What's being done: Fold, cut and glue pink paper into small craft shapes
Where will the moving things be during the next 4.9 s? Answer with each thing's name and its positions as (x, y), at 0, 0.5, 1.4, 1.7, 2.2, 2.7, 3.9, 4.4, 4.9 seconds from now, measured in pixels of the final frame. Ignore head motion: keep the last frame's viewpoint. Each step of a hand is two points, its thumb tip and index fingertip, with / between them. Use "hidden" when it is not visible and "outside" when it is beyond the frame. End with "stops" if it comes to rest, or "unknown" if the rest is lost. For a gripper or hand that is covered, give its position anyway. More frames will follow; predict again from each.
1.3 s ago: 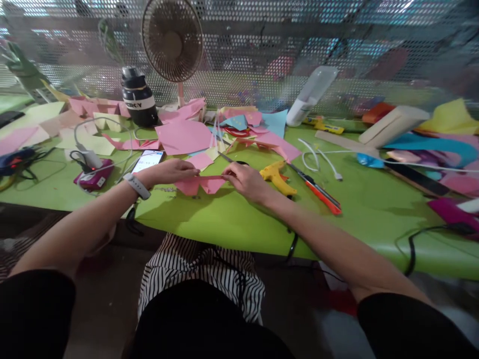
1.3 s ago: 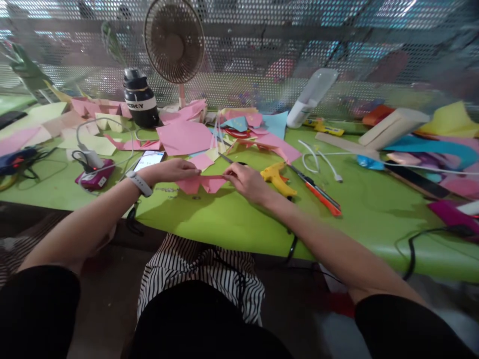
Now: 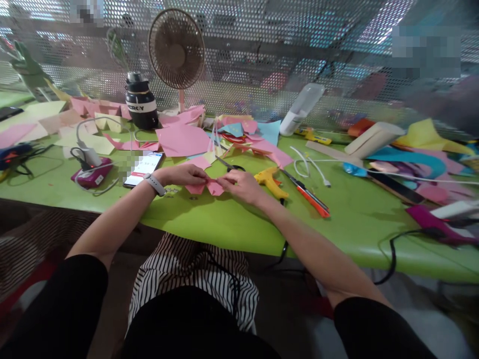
folded pink paper piece: (206, 185) (206, 188) (210, 188) (213, 181) (217, 163) (214, 167) (207, 187) (212, 184) (215, 189)
left hand: (208, 184)/(207, 189) (208, 186)/(207, 190) (208, 186)/(203, 188) (197, 178)/(197, 177) (216, 164)/(216, 163) (219, 166)/(217, 167) (210, 194)/(207, 196) (212, 189)/(212, 191) (206, 187)/(206, 186)
right hand: (216, 179)/(220, 187) (216, 184)/(218, 185) (219, 186)/(221, 190) (223, 180)/(225, 185) (227, 168)/(225, 172) (221, 174)/(220, 178) (230, 167)/(234, 172) (211, 177)/(219, 182) (215, 183)/(216, 187)

